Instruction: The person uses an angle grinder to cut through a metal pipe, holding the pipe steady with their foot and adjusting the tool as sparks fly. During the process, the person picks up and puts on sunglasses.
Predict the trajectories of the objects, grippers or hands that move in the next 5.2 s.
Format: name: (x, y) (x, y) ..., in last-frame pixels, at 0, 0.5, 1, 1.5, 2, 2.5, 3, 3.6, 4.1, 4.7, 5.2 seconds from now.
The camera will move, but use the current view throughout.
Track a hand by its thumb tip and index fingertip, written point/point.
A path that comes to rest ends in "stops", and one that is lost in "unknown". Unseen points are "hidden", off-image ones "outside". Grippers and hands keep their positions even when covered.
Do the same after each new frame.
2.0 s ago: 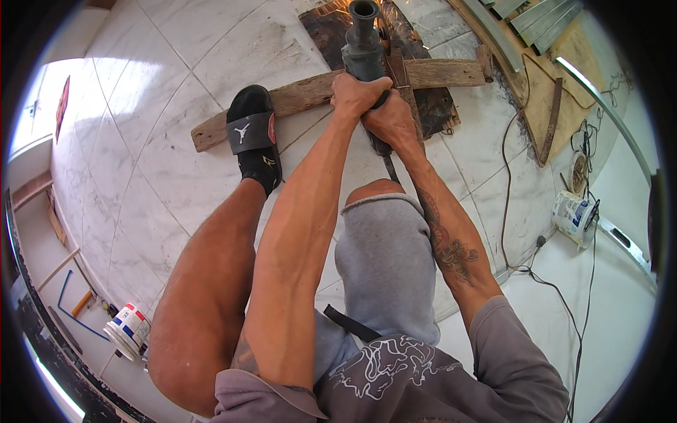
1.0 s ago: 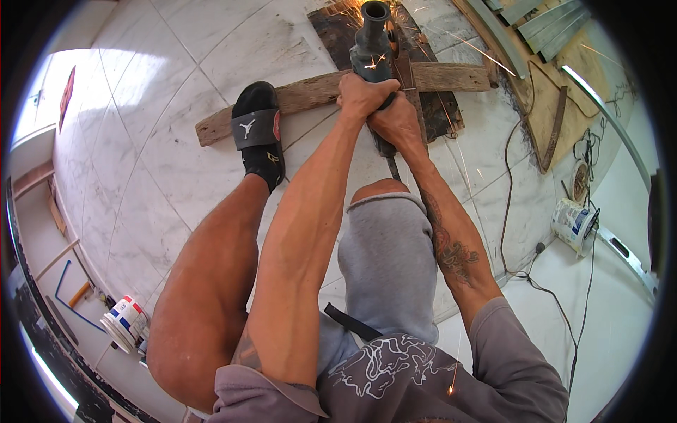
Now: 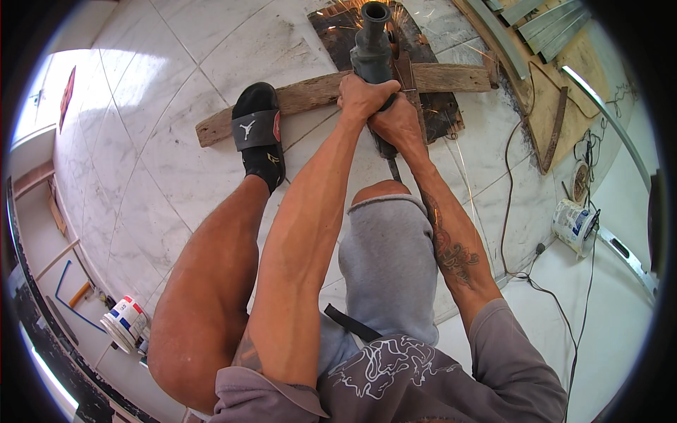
dark corded angle grinder: (373, 68) (374, 68) (373, 68) (375, 68) (376, 69) (375, 64) (398, 45) (490, 102) (519, 173) (506, 174) (508, 181)
left hand: (395, 84)/(372, 82) (395, 84)/(372, 82) (395, 84)/(372, 82) (397, 84)/(376, 82) (396, 85)/(380, 83) (392, 77)/(376, 75) (418, 59)/(406, 53) (482, 111)/(458, 107) (443, 145)/(423, 129) (440, 135)/(432, 110) (385, 171)/(400, 129)
right hand: (365, 106)/(389, 99) (366, 108)/(389, 100) (366, 107)/(389, 99) (367, 107)/(390, 100) (366, 109)/(390, 101) (367, 104)/(391, 94) (387, 100)/(401, 89) (445, 138)/(465, 131) (488, 188)/(503, 190) (474, 183)/(496, 186) (478, 194)/(500, 197)

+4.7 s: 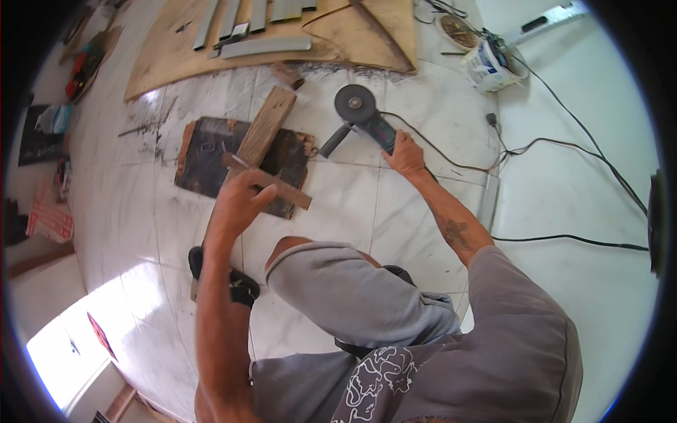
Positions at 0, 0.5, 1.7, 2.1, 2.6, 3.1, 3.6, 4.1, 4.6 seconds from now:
black sunglasses with blue-tinted lenses: hidden hidden (493, 67) (493, 67) (456, 74) (454, 50) (275, 186) (260, 205) (242, 203)
left hand: (271, 188)/(258, 177) (236, 266)/(227, 234) (190, 303)/(180, 284) (183, 310)/(173, 293) (179, 324)/(171, 309) (210, 277)/(196, 237) (267, 223)/(231, 161) (197, 225)/(197, 192) (177, 218)/(179, 187)
right hand: (380, 149)/(395, 130) (388, 155)/(406, 134) (488, 58)/(485, 58) (455, 77)/(459, 83) (429, 94)/(443, 86) (428, 93)/(435, 70) (273, 234)/(228, 177) (268, 206)/(253, 188) (272, 191)/(259, 185)

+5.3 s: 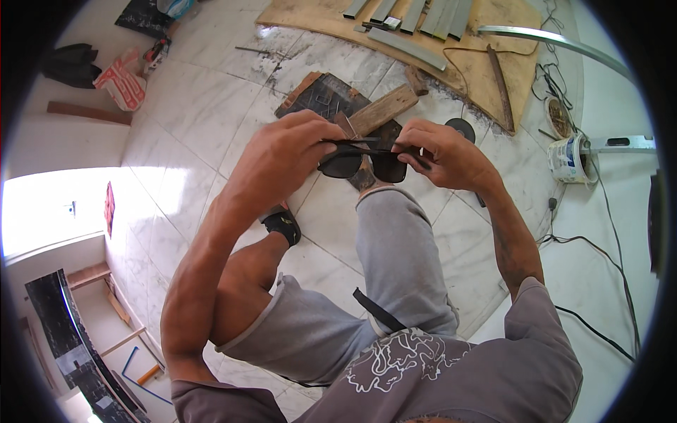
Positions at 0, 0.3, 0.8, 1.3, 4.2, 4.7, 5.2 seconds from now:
dark corded angle grinder: (463, 135) (463, 135) (463, 135) (463, 135) (463, 135) (463, 135) (470, 163)
black sunglasses with blue-tinted lenses: (365, 161) (359, 167) (369, 239) (404, 339) hidden hidden hidden
left hand: (329, 143)/(336, 132) (307, 142)/(312, 132) (269, 214)/(265, 197) (243, 414)/(180, 404) unknown
right hand: (405, 159)/(402, 148) (405, 167)/(400, 153) (476, 203)/(489, 183) (556, 319)/(577, 292) (625, 314)/(614, 287) unknown

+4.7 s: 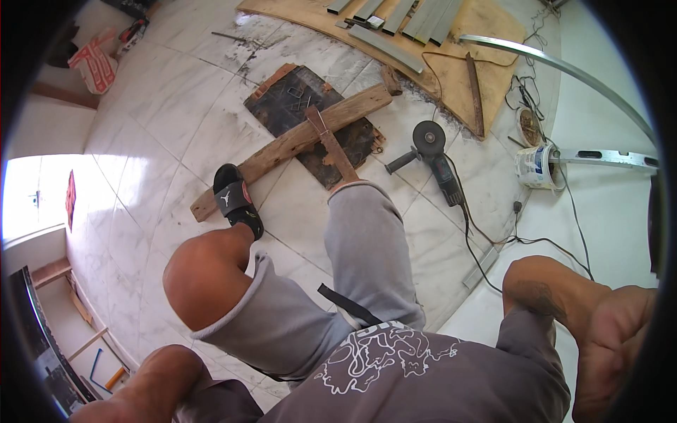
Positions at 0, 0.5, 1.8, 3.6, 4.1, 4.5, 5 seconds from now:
dark corded angle grinder: (438, 165) (438, 162) (375, 130) (298, 122) stops

